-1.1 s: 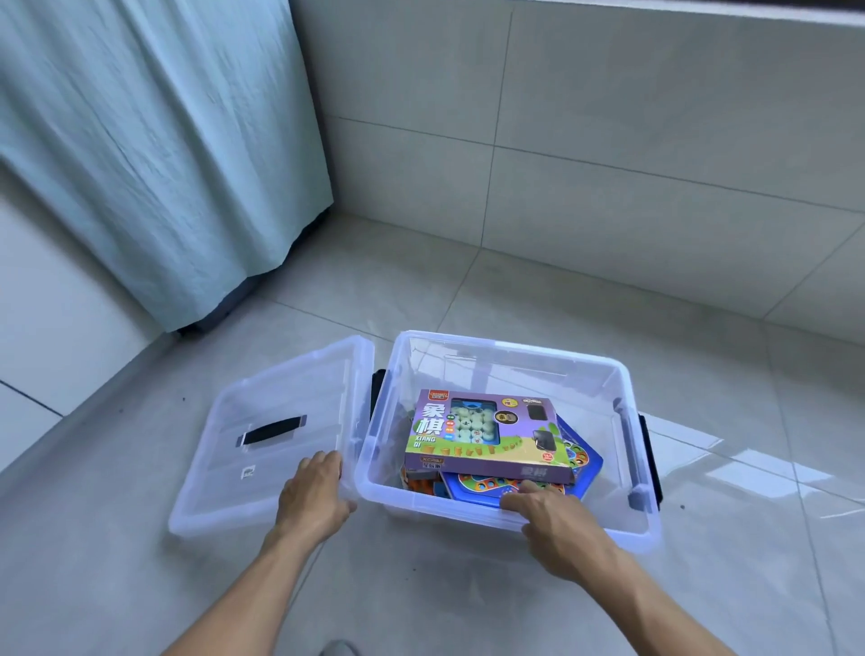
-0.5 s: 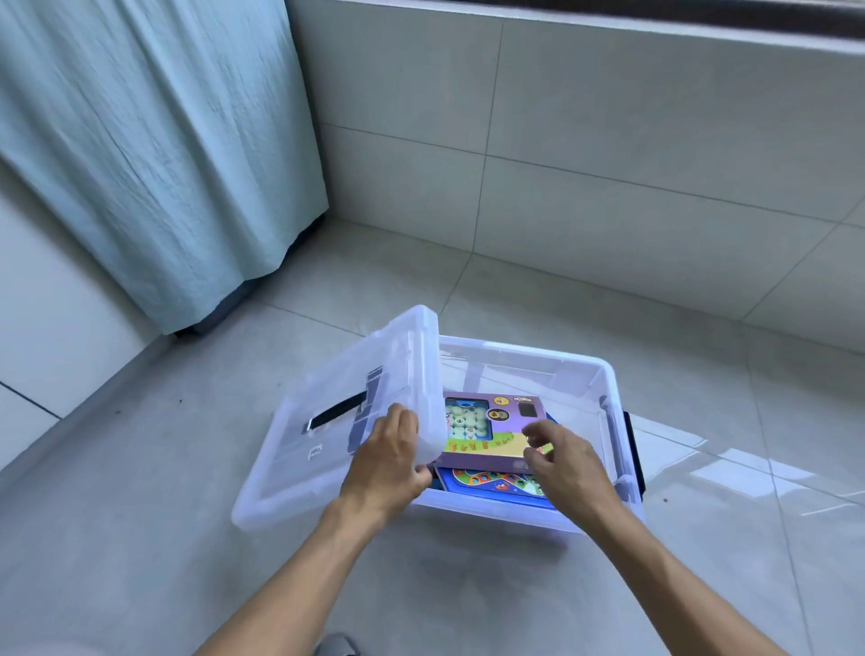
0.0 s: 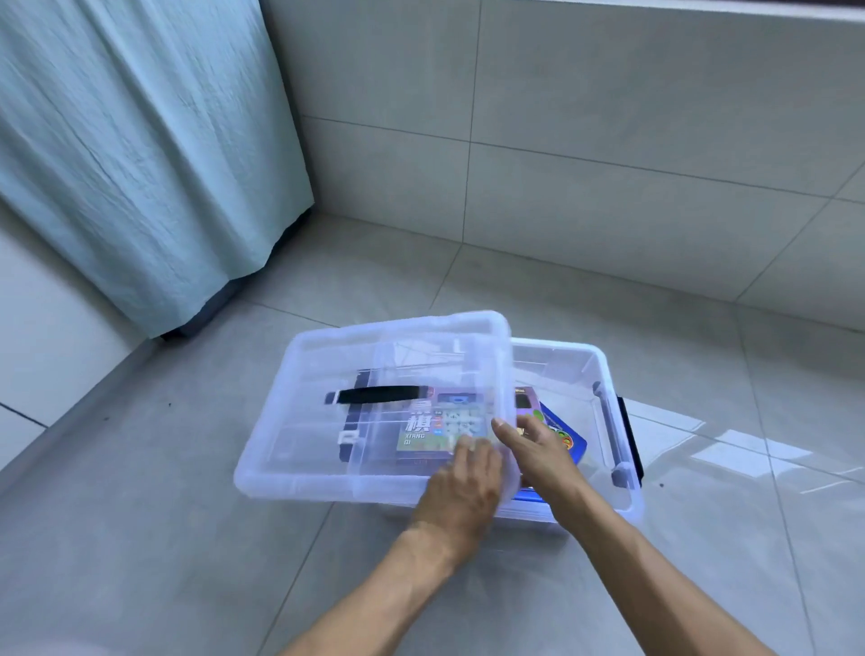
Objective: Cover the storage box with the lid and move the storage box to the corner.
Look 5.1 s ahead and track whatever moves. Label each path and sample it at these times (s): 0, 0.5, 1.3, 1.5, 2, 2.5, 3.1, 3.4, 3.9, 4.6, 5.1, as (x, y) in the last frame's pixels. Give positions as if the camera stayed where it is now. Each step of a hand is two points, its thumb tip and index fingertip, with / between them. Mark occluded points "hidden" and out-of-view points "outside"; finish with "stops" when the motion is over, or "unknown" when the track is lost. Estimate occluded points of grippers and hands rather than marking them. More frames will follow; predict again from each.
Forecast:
translucent plastic lid with black handle: (383, 406) (489, 410) (491, 415) (492, 410) (492, 410) (492, 410) (492, 410) (492, 410) (494, 407) (469, 165) (359, 143)
clear plastic storage box with black latches: (489, 430) (489, 430) (489, 430) (489, 430) (489, 430) (489, 430) (489, 430) (489, 430) (492, 423) (468, 182) (358, 153)
left hand: (467, 530)/(490, 487) (417, 452)/(405, 417) (430, 466)/(406, 424) (414, 446)/(405, 420) (374, 412)/(363, 426) (415, 431)/(404, 392) (492, 459)/(474, 411) (482, 457)/(473, 412) (394, 377)/(377, 401) (312, 165)/(305, 180) (273, 137)/(273, 145)
right hand: (493, 422)/(502, 431) (620, 445)/(632, 456) (543, 447)/(539, 414) (486, 450)/(499, 404) (467, 465)/(480, 408) (480, 451)/(488, 404) (620, 430)/(628, 454) (621, 433)/(632, 461) (599, 401)/(606, 425) (608, 131)/(614, 182) (441, 150)/(447, 163)

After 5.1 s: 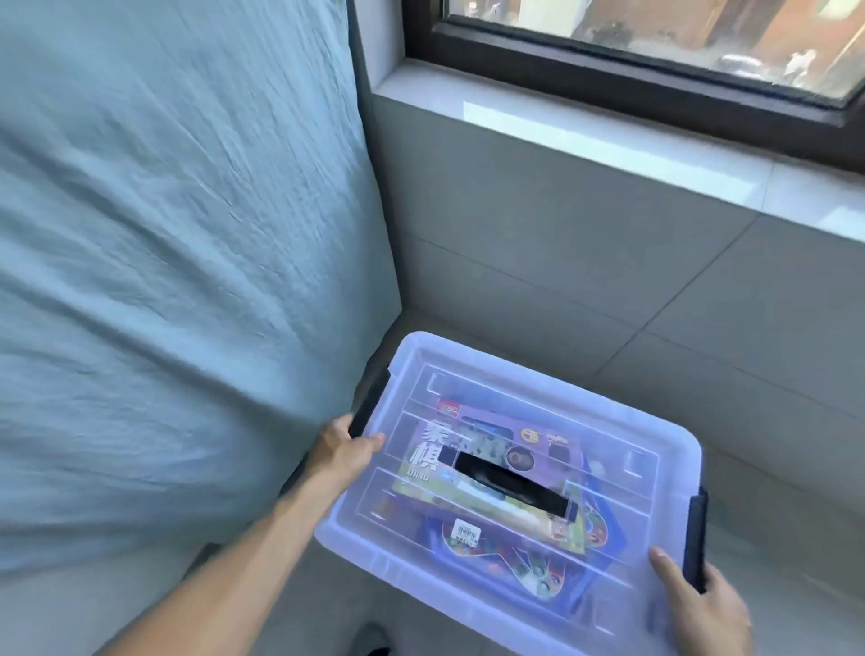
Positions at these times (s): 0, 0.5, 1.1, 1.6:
translucent plastic lid with black handle: (514, 492) (469, 379) (459, 364) (448, 354)
clear plastic storage box with black latches: (511, 509) (468, 389) (458, 373) (447, 364)
left hand: (382, 435)/(378, 427) (387, 340)/(389, 331) (412, 408)/(418, 368) (403, 394)/(408, 359)
right hand: (648, 541)/(655, 565) (544, 412)/(548, 424) (538, 389)/(537, 396) (527, 377)/(529, 381)

